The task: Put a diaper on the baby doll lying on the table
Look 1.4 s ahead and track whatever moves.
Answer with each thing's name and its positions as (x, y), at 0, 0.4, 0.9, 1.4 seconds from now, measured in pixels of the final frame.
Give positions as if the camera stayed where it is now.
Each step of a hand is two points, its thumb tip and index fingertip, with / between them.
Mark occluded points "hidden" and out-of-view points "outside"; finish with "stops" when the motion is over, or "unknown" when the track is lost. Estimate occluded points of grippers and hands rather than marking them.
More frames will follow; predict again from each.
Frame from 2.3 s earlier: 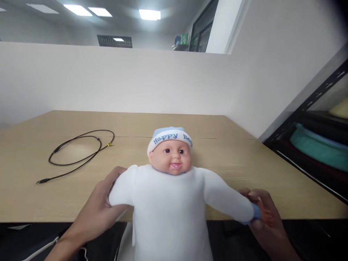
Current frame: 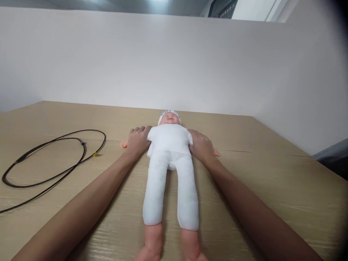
baby doll in white outfit: (171, 147) (170, 144) (170, 141) (170, 137)
left hand: (147, 138)/(151, 130) (151, 135)/(152, 124) (137, 142)/(135, 134) (136, 137)/(136, 131)
right hand: (192, 142)/(188, 132) (189, 138)/(188, 129) (204, 148)/(205, 139) (205, 143)/(203, 134)

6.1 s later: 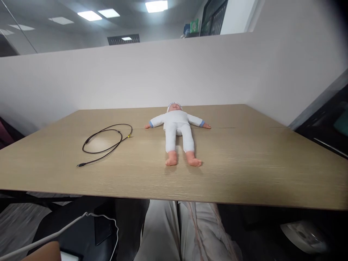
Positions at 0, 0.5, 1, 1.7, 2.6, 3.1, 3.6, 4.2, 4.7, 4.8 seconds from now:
white disposable diaper: (207, 233) (207, 233) (207, 233) (207, 233) (213, 258) outside hidden (200, 248) (198, 224) (195, 217)

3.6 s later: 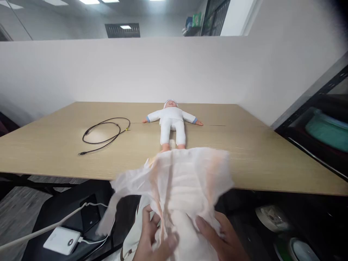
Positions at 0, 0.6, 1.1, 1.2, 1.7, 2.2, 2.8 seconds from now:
white disposable diaper: (182, 217) (176, 194) (178, 184) (176, 180) (179, 177) (170, 166) (175, 165)
left hand: (170, 230)/(164, 204) (169, 201)/(172, 195) (171, 201)/(171, 198) (170, 201)/(171, 199) (173, 203)/(172, 198) (151, 178)/(157, 177) (167, 146)/(183, 145)
right hand: (197, 213)/(193, 213) (196, 191)/(201, 188) (193, 158)/(190, 160) (197, 156)/(193, 157) (167, 187)/(162, 169) (166, 185)/(161, 167) (166, 184)/(160, 166)

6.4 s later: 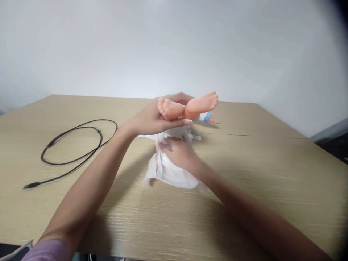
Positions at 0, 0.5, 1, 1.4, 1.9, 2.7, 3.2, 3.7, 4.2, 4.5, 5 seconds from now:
baby doll in white outfit: (179, 114) (178, 115) (182, 119) (181, 122) (178, 122) (173, 123) (172, 124) (171, 135) (174, 139) stops
white disposable diaper: (172, 158) (173, 162) (173, 162) (173, 162) (173, 162) (173, 162) (173, 162) (173, 162) (175, 175) (175, 175) (178, 173)
left hand: (192, 124)/(197, 109) (193, 125)/(199, 109) (194, 140)/(197, 126) (190, 152)/(202, 142) (161, 166)/(170, 162) (149, 169)/(167, 168) (152, 172)/(168, 169) (148, 196)/(166, 191) (148, 220)/(164, 189) (144, 231)/(162, 189) (162, 187)/(165, 182)
right hand: (162, 143)/(163, 143) (223, 143)/(217, 147) (214, 151)/(211, 147) (189, 156)/(196, 137) (206, 158)/(198, 149) (200, 162)/(189, 161) (189, 173)/(180, 169) (198, 193)/(191, 194) (202, 190)/(195, 188) (202, 190)/(196, 188) (199, 185)/(191, 181)

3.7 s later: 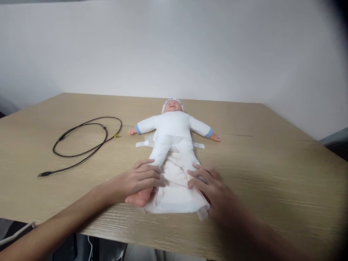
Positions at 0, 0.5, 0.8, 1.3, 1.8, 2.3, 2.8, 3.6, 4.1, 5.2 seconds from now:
white disposable diaper: (174, 178) (176, 171) (176, 172) (179, 169) (175, 142) (175, 148) (176, 149) (175, 148) (174, 148) (172, 149)
left hand: (149, 190)/(167, 185) (149, 212)/(165, 182) (144, 221)/(163, 183) (162, 180)/(166, 176) (164, 122)/(166, 125) (165, 124)/(167, 128) (164, 125)/(165, 131) (162, 125)/(164, 131) (160, 124)/(161, 133) (152, 127)/(155, 125)
right hand: (198, 189)/(191, 189) (201, 186)/(194, 183) (201, 186)/(195, 184) (199, 181)/(191, 177) (187, 126)/(186, 128) (189, 129)/(185, 129) (196, 126)/(186, 129) (193, 132)/(192, 133) (199, 132)/(198, 130) (183, 150)/(174, 138)

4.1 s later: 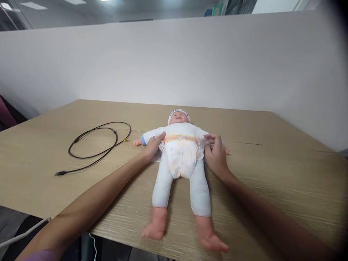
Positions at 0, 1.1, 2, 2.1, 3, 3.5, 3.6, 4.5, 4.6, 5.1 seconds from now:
white disposable diaper: (181, 154) (179, 156) (180, 158) (182, 158) (178, 162) stops
left hand: (168, 131)/(168, 139) (160, 133)/(163, 131) (178, 149)/(187, 145) (188, 146)/(190, 147) (207, 158)/(200, 148) (204, 163)/(201, 146) (204, 163)/(202, 142) (196, 149)/(205, 141) (198, 151)/(204, 143) (204, 162)/(204, 144)
right hand: (206, 140)/(205, 137) (191, 156)/(182, 145) (197, 154)/(192, 141) (206, 150)/(203, 144) (209, 159)/(219, 166) (206, 142)/(211, 149) (203, 141)/(208, 148) (207, 142)/(211, 149) (209, 143)/(213, 150) (209, 144)/(213, 151)

